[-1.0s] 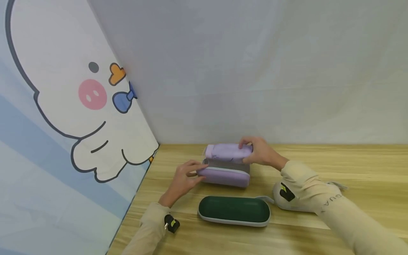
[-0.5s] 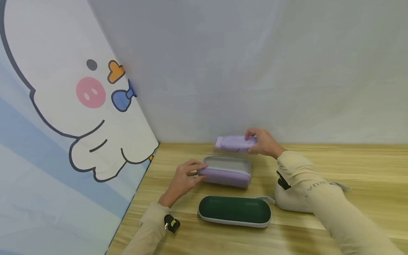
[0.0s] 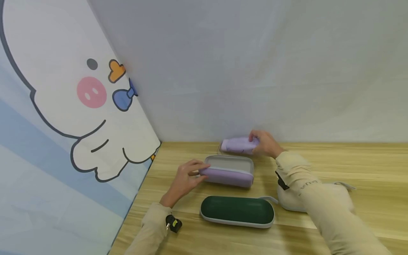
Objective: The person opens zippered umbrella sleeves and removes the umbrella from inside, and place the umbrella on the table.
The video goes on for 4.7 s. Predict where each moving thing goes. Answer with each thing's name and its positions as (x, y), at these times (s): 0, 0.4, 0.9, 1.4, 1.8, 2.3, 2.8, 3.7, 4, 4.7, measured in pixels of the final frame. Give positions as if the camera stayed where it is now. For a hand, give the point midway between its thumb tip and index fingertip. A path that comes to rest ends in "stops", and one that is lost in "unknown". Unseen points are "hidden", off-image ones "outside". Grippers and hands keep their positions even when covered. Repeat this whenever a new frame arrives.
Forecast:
left hand: (206, 169) (206, 169) (206, 169) (207, 168) (208, 172) (210, 178) (210, 182) (217, 203) stops
right hand: (248, 146) (249, 145) (252, 138) (251, 144) (262, 155) (269, 172) (272, 181) (265, 198) stops

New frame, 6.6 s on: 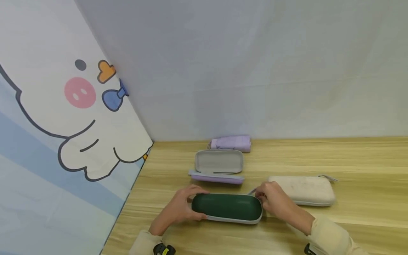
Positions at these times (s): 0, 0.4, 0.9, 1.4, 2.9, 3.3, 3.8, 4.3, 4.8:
right hand: (252, 193) (256, 196) (258, 196) (259, 200) (259, 214) (256, 219) (252, 221) (248, 221) (245, 223)

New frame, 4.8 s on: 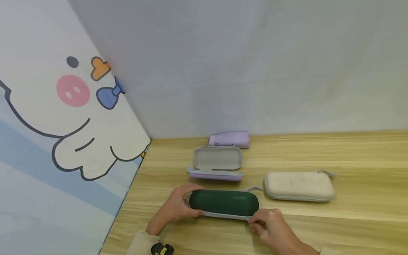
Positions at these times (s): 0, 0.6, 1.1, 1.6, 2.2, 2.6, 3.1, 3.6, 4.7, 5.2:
right hand: (245, 219) (241, 220) (236, 219) (232, 218) (229, 217) (227, 217) (222, 216) (218, 216) (215, 216) (211, 216)

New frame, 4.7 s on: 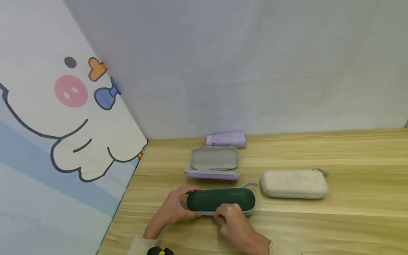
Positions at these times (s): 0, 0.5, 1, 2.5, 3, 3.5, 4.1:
left hand: (200, 197) (199, 199) (199, 200) (209, 196) (210, 199) (211, 201) (212, 201)
right hand: (214, 214) (210, 214) (207, 215) (203, 216) (205, 220) (204, 224) (206, 225)

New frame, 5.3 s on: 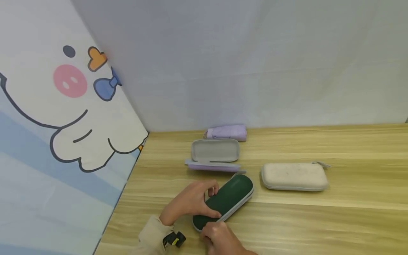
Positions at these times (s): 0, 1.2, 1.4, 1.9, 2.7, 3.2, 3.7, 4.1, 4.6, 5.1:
dark green zippered umbrella case: (223, 203) (223, 210) (224, 210) (229, 213) (231, 209) (231, 202) (225, 199) (220, 194) (216, 189) (215, 188)
left hand: (215, 201) (215, 204) (219, 206) (224, 206) (221, 198) (215, 192) (206, 191) (201, 189) (197, 185) (197, 183)
right hand: (201, 232) (211, 245) (214, 245) (235, 246) (258, 225) (260, 206) (256, 195) (252, 189) (248, 186) (248, 187)

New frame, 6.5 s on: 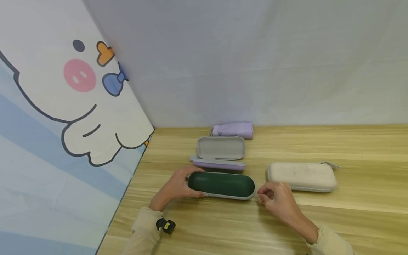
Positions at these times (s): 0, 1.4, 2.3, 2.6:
right hand: (254, 192) (246, 196) (240, 197) (238, 197)

